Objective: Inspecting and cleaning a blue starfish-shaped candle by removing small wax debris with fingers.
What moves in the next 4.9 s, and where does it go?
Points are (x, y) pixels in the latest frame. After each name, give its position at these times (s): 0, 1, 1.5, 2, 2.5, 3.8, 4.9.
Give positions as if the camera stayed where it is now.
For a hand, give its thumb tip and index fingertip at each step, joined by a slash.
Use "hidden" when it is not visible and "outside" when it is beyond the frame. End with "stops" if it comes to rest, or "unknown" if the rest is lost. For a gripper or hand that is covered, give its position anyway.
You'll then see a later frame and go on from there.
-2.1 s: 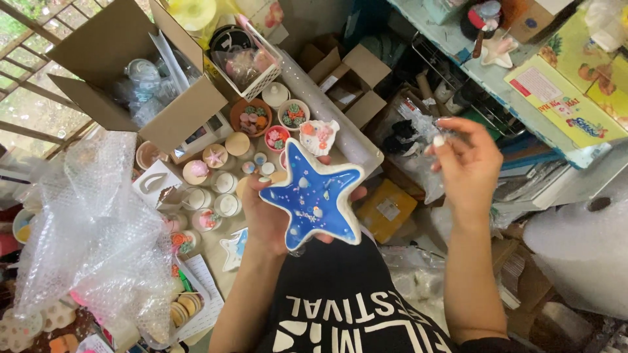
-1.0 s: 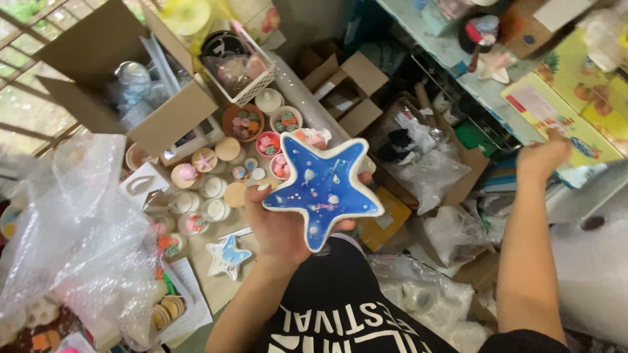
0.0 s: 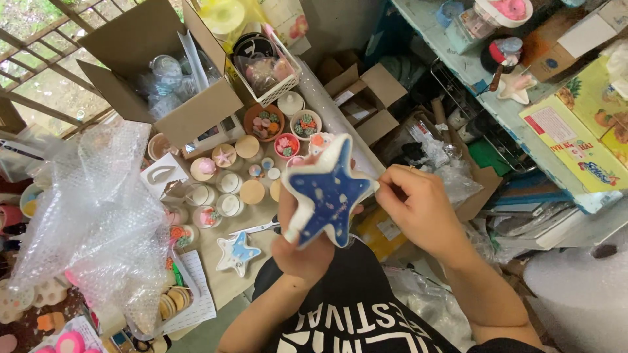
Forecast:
blue starfish-shaped candle: (329, 194) (316, 187) (321, 186) (310, 163) (305, 172) (329, 185) (291, 177)
left hand: (284, 232)/(317, 160) (266, 174)/(321, 155) (277, 171)/(323, 161) (250, 162)/(295, 133) (251, 175)/(320, 122) (274, 196)/(306, 138) (270, 219)/(259, 151)
right hand: (379, 187)/(384, 188) (370, 203)/(359, 201) (370, 211)/(365, 209) (398, 194)/(393, 195) (556, 174)/(571, 171) (364, 234)/(368, 238) (338, 242)/(345, 240)

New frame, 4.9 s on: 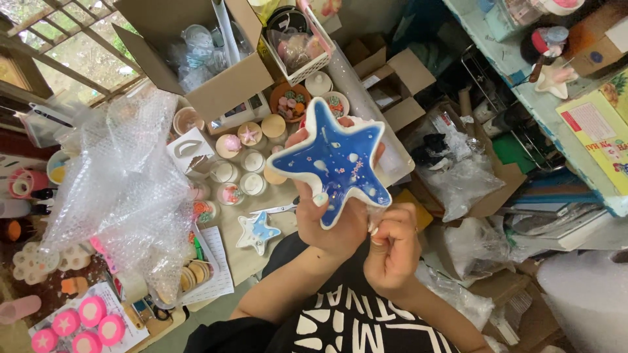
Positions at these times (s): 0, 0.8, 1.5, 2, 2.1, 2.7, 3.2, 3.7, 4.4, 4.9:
blue starfish-shaped candle: (334, 160) (323, 176) (324, 150) (348, 150) (353, 155) (362, 169) (364, 171) (362, 180) (364, 189) (379, 186)
left hand: (317, 199)/(304, 130) (321, 219)/(279, 153) (291, 155)/(318, 130) (301, 160)/(323, 124) (303, 158)/(328, 124) (313, 164)/(360, 126) (314, 161)/(365, 126) (313, 172)/(358, 136) (308, 178)/(363, 135) (336, 189)/(381, 144)
right hand: (374, 229)/(380, 228) (361, 204)/(376, 210) (353, 208)/(363, 205) (356, 224)/(383, 185) (358, 212)/(372, 191) (385, 203)/(381, 204) (376, 213)/(366, 208) (382, 198)/(386, 202) (380, 210)/(383, 192) (397, 190)/(411, 184)

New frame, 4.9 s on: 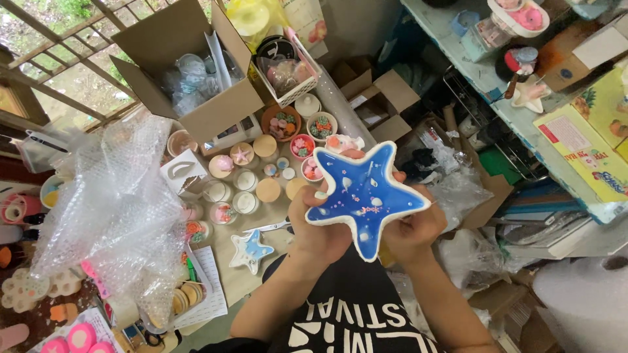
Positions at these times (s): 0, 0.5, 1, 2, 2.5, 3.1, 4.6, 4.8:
blue starfish-shaped candle: (364, 196) (374, 198) (397, 234) (383, 260) (390, 253) (368, 222) (378, 180) (376, 189)
left hand: (320, 199)/(363, 156) (322, 178)/(377, 153) (360, 206)/(421, 195) (369, 213)/(421, 217) (366, 216)/(409, 228) (338, 198)/(402, 180) (341, 135)/(419, 135) (349, 144)/(411, 145)
right hand: (384, 200)/(396, 194) (464, 159)/(466, 165) (529, 133)/(523, 140) (410, 243)/(388, 236) (413, 232)/(385, 222) (496, 149)/(491, 146) (522, 122)/(523, 118) (425, 197)/(430, 162)

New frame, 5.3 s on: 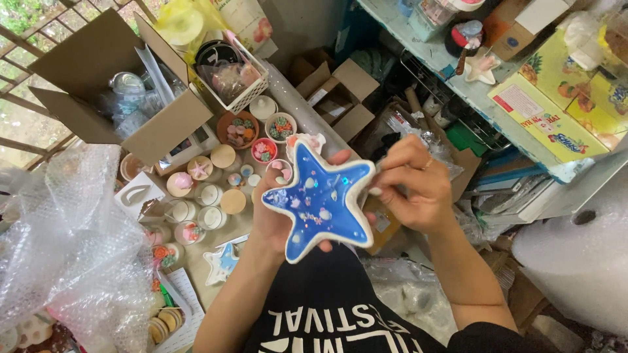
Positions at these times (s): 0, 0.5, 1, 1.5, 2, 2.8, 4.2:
blue starfish-shaped candle: (318, 202) (325, 206) (324, 207) (321, 207) (305, 199) (347, 198) (328, 222)
left hand: (272, 161)/(352, 155) (283, 183)/(345, 168) (276, 172)/(341, 167) (283, 196)/(333, 172) (259, 184)/(327, 157) (308, 184)/(354, 159) (299, 209)/(332, 181)
right hand: (371, 191)/(375, 187) (395, 179)/(389, 182) (363, 197)/(354, 194) (394, 170)/(371, 177) (451, 137)/(451, 130) (458, 108)/(458, 96) (349, 191)/(348, 188)

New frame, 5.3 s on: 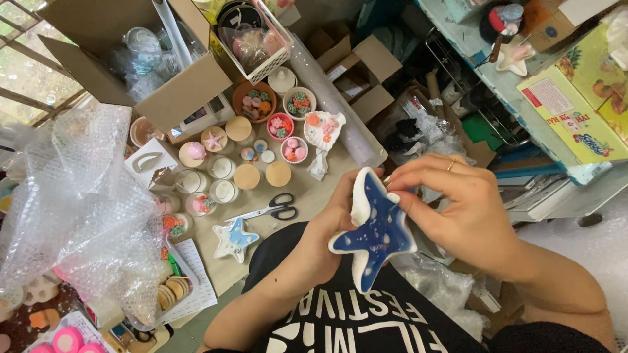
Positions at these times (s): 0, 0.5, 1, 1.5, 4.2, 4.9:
blue starfish-shaped candle: (374, 230) (353, 230) (353, 273) (361, 279) (364, 279) (352, 271)
left hand: (349, 224)/(379, 175) (315, 195)/(381, 170) (328, 213)/(388, 219) (353, 219)/(390, 235) (290, 218)/(393, 196) (278, 219)/(376, 185)
right hand: (398, 197)/(396, 186) (445, 174)/(446, 180) (396, 235)/(398, 214) (422, 245)/(400, 244) (555, 118)/(551, 105) (436, 250)/(424, 241)

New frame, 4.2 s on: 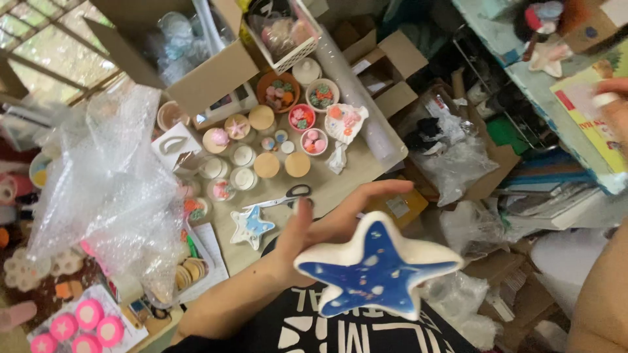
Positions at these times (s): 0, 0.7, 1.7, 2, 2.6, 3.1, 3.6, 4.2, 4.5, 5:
blue starfish-shaped candle: (373, 269) (361, 261) (357, 238) (355, 244) (352, 251) (377, 270) (393, 281) (394, 257) (391, 255) (369, 216)
left hand: (302, 200)/(407, 189) (290, 201)/(390, 177) (295, 242)/(384, 158) (292, 247)/(384, 166) (291, 250)/(386, 190) (339, 295)/(380, 225) (350, 301)/(396, 259) (364, 286)/(418, 236) (361, 278)/(405, 225) (347, 245)/(366, 160)
right hand: (585, 120)/(580, 106) (449, 246)/(437, 236) (443, 251)/(425, 227) (438, 265)/(425, 242) (439, 280)/(443, 265) (502, 160)/(511, 159) (462, 238)/(447, 210) (424, 224)/(424, 211) (442, 220)/(435, 210) (518, 120)/(514, 130)

